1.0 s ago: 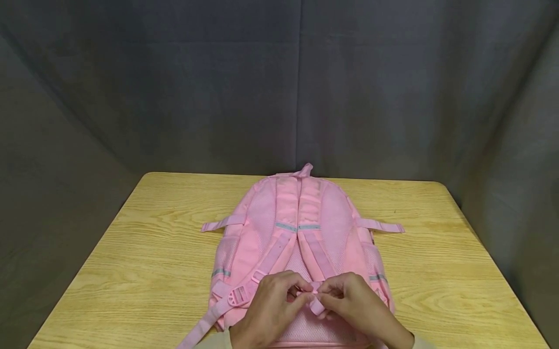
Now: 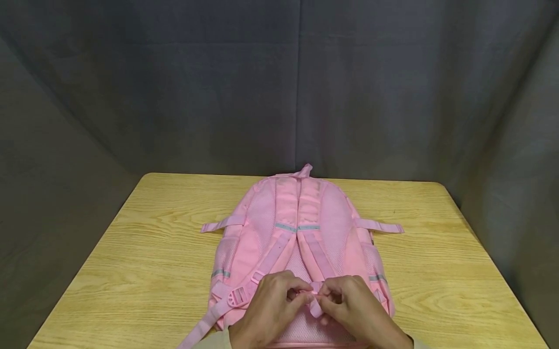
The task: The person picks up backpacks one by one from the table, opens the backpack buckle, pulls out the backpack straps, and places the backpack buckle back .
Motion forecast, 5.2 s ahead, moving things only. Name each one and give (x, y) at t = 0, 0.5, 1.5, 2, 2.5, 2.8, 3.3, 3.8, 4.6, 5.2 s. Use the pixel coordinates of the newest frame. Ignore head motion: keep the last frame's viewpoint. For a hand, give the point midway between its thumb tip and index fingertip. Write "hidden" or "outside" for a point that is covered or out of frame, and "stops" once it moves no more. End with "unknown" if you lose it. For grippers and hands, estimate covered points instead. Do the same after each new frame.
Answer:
left hand: (312, 287) (311, 279) stops

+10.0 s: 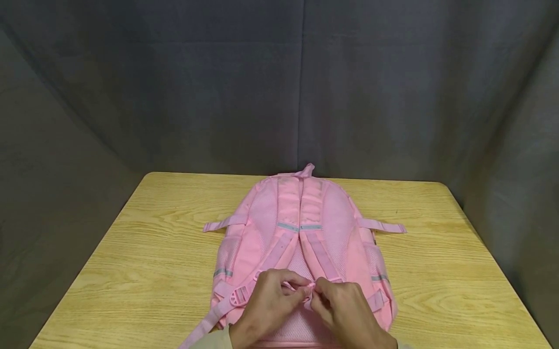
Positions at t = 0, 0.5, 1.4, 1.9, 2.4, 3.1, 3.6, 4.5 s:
pink plastic buckle: (308, 291) (307, 292) (310, 294) (309, 295) (308, 296) (310, 298) (311, 299) (295, 288)
pink backpack chest strap: (310, 301) (312, 293) (326, 296) (323, 305) (326, 300) (318, 285) (319, 285) (311, 278)
left hand: (310, 281) (309, 281) (312, 283) (312, 286) (311, 284) (310, 284) (310, 285) (293, 265)
right hand: (317, 291) (315, 285) (315, 276) (313, 284) (312, 281) (314, 278) (314, 276) (317, 271)

